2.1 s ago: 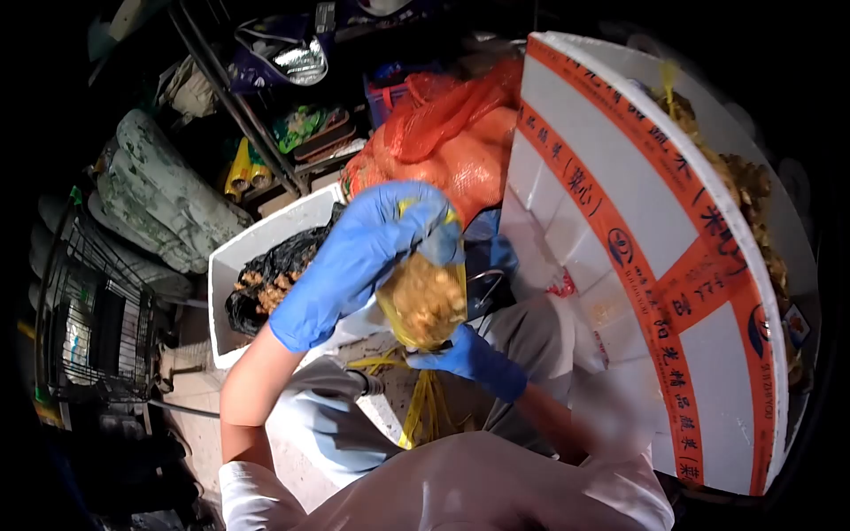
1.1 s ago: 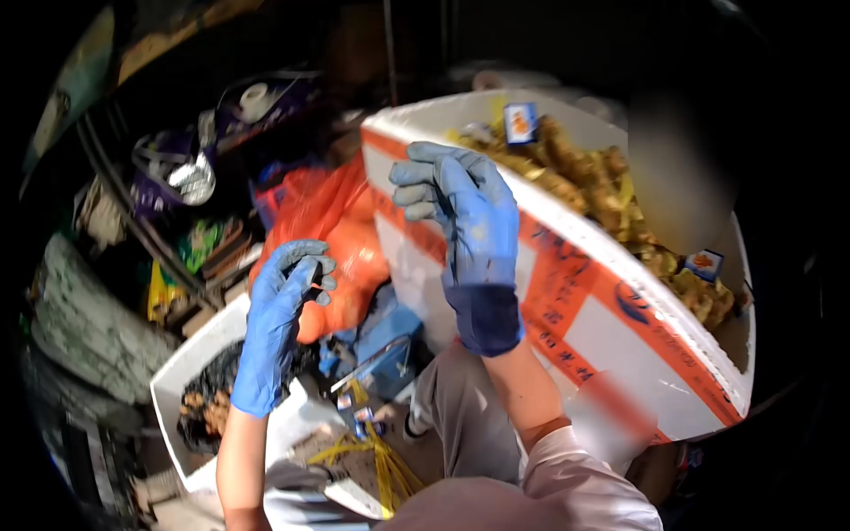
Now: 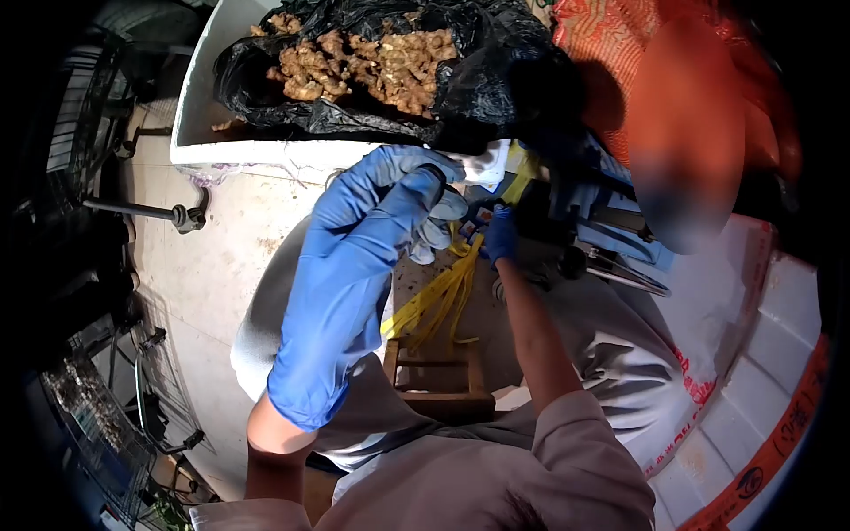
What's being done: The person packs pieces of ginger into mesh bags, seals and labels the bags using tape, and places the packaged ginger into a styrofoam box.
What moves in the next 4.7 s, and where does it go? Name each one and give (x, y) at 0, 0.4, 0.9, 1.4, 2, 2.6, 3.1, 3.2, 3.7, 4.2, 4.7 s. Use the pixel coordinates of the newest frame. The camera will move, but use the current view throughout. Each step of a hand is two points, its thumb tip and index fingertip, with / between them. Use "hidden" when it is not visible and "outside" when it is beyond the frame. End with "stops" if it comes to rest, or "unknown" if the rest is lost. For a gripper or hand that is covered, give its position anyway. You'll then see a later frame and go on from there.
yellow mesh bag with label: (481, 232) (492, 234) (531, 259) (432, 207) (538, 227) (566, 196) (486, 217) (499, 226) (486, 227) (477, 222) (507, 226)
left hand: (425, 184)/(444, 171) (435, 182)/(451, 173) (506, 293)/(512, 274) (445, 165)/(492, 178) (421, 159)/(470, 127) (508, 218)/(504, 221) (497, 230)/(517, 166) (496, 252)/(526, 210) (505, 257)/(513, 215) (389, 139)/(409, 143) (427, 160)/(447, 151)
right hand: (490, 220)/(496, 210) (506, 221)/(511, 224) (530, 314)/(533, 301) (463, 372)/(471, 334) (528, 233)/(511, 217) (616, 149)/(594, 134) (504, 160)/(502, 140) (509, 155)/(503, 140) (473, 265)/(502, 228) (542, 228)/(529, 211) (607, 271)/(574, 238)

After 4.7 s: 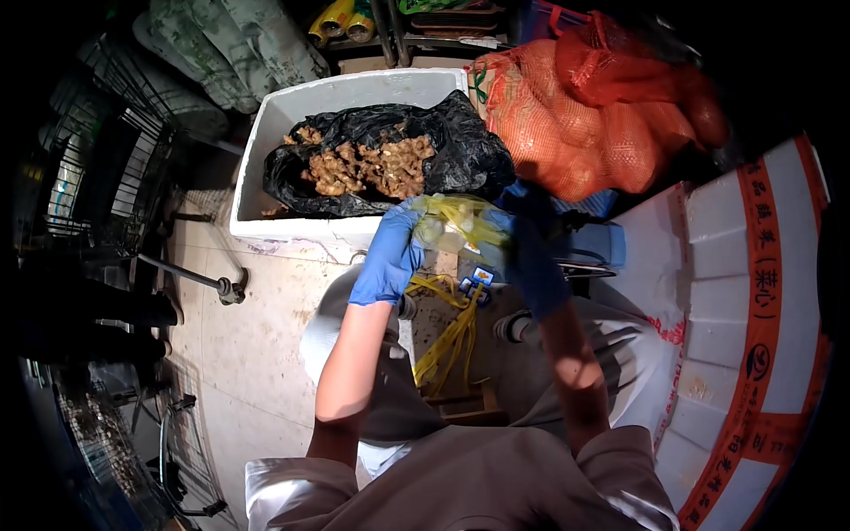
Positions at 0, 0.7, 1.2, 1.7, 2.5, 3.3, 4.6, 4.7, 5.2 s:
yellow mesh bag with label: (454, 222) (456, 235) (454, 233) (465, 231) (474, 232) (467, 298) (251, 308) (255, 303) (273, 282)
black plastic bag: (385, 157) (385, 157) (385, 157) (385, 157) (385, 157) (385, 157) (347, 160) (364, 159) (374, 165)
left hand: (416, 203)/(425, 199) (434, 218)/(446, 206) (428, 210)/(432, 201) (432, 216)/(438, 203) (450, 219)/(468, 215) (476, 318)/(497, 287) (237, 295)/(240, 284) (241, 290)/(243, 279) (259, 274)/(258, 259)
right hand: (496, 220)/(481, 214) (480, 237)/(479, 227) (480, 231)/(473, 223) (492, 222)/(480, 214) (494, 221)/(479, 212) (460, 266)/(447, 258) (404, 150)/(406, 156) (417, 170)/(415, 163) (412, 181)/(415, 177)

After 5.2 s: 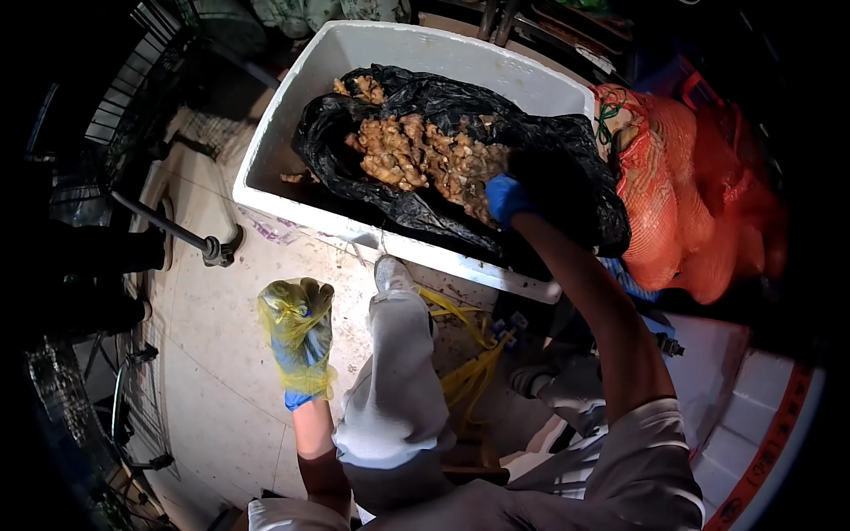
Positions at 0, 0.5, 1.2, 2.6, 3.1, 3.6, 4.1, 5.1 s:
yellow mesh bag with label: (297, 332) (321, 312) hidden hidden hidden hidden (377, 232) (371, 263)
large knobbly piece of ginger: (390, 153) (390, 153) (390, 153) (388, 154) (416, 128) (395, 119) (426, 108) (418, 132)
left hand: (277, 317)/(275, 286) (304, 296)/(304, 263) unknown
right hand: (492, 200)/(495, 195) (534, 128)/(534, 117) (550, 98)/(551, 95) (389, 148)/(409, 128) (429, 127)/(443, 105) (407, 94)/(418, 90) (457, 81)/(454, 87) (441, 96)/(453, 97)

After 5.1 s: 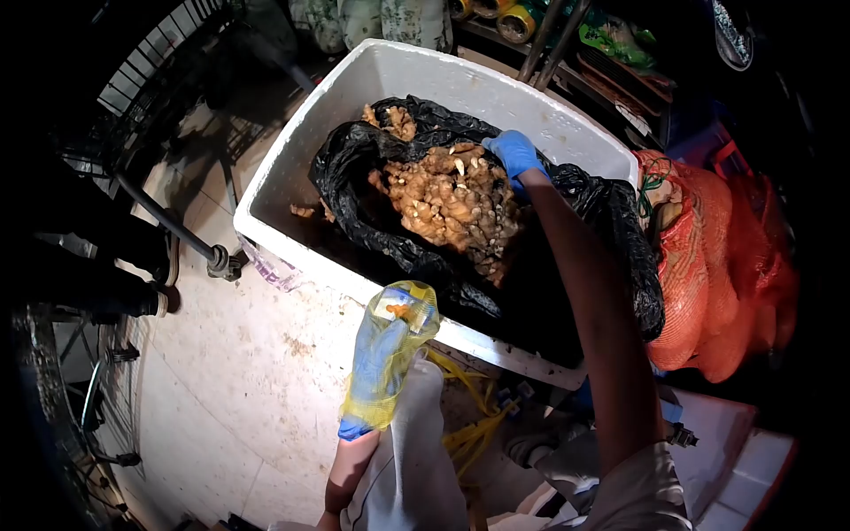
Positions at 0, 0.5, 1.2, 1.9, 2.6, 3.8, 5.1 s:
yellow mesh bag with label: (392, 345) (390, 345) (400, 501) outside outside outside outside
large knobbly piece of ginger: (454, 183) (441, 164) (701, 345) outside hidden hidden outside
left hand: (401, 322)/(403, 288) (405, 321)/(406, 287) outside/(455, 347) outside/(676, 510) outside outside outside
right hand: (481, 144)/(492, 146) (454, 136)/(466, 138) (765, 313)/(727, 210) unknown

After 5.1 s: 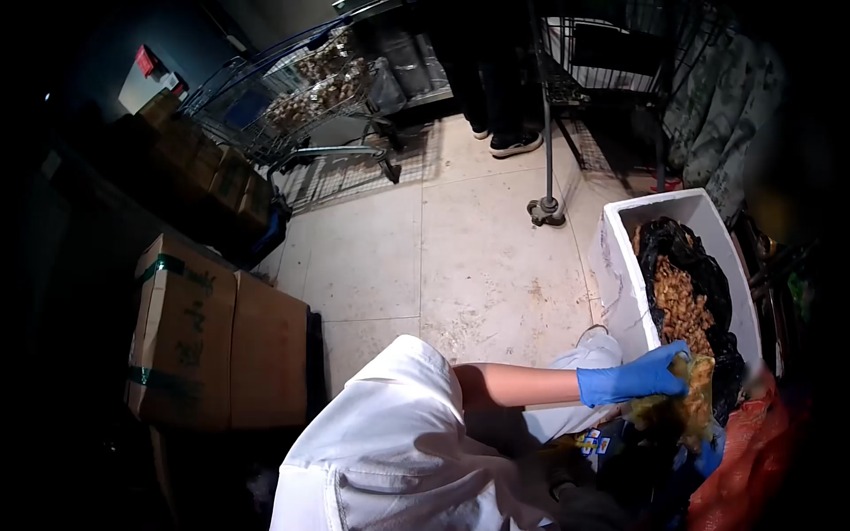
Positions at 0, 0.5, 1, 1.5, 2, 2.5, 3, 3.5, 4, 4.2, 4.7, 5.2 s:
yellow mesh bag with label: (677, 398) (706, 393) (725, 403) (726, 391) (733, 397) (729, 405) (736, 420) (740, 404) (757, 403) (775, 421) (734, 485) (697, 496)
large knobbly piece of ginger: (688, 398) (708, 390) (738, 395) (729, 383) (734, 387) (730, 395) (728, 405) (732, 383) (752, 392) (767, 414) (722, 472) (697, 494)
left hand: (682, 392)/(691, 367) (708, 383)/(706, 345) (732, 392)/(736, 368) (729, 372)/(728, 343) (734, 363)/(735, 345) (736, 370)/(743, 356) (735, 386)/(742, 370) (731, 361)/(734, 339) (725, 368)/(727, 376) (711, 365)/(709, 377) (726, 405)/(737, 385) (687, 495)/(714, 474)
right hand: (684, 404)/(689, 397) (679, 402)/(683, 388) (709, 436)/(707, 428) (687, 462)/(681, 457) (748, 468)/(743, 458) (742, 430)/(744, 422) (761, 459)/(770, 449) (747, 454)/(765, 442) (793, 403)/(795, 394) unknown

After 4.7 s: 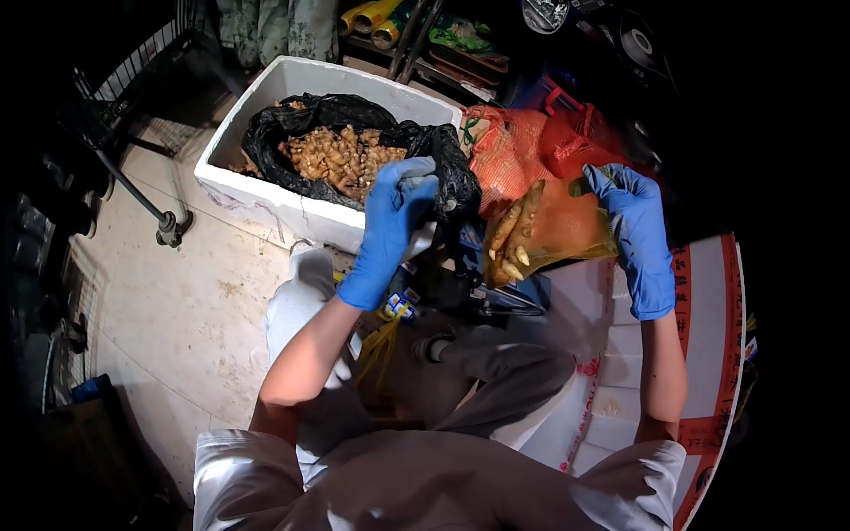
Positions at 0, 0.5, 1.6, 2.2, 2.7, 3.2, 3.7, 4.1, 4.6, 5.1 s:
yellow mesh bag with label: (547, 228) (520, 269) (490, 339) (454, 339) (466, 351) (455, 340) (438, 316) (446, 299) (465, 272) (467, 272)
large knobbly piece of ginger: (515, 236) (517, 269) (492, 348) (451, 344) (465, 361) (458, 348) (438, 319) (446, 303) hidden hidden
left hand: (437, 194)/(428, 166) (508, 281)/(510, 241) (487, 332)/(511, 319) (466, 326)/(482, 311) (495, 313)/(492, 309) (457, 325)/(476, 308) (427, 315)/(423, 311) (457, 285)/(453, 280) (469, 262)/(464, 256) (474, 263)/(472, 260)
right hand: (589, 174)/(582, 187) (536, 253)/(543, 269) (533, 308)/(512, 292) (449, 349)/(441, 322) (472, 336)/(454, 322) (443, 333)/(437, 316) (433, 349)/(451, 331) (487, 353)/(487, 350) (500, 304)/(512, 286) (439, 287)/(435, 281)

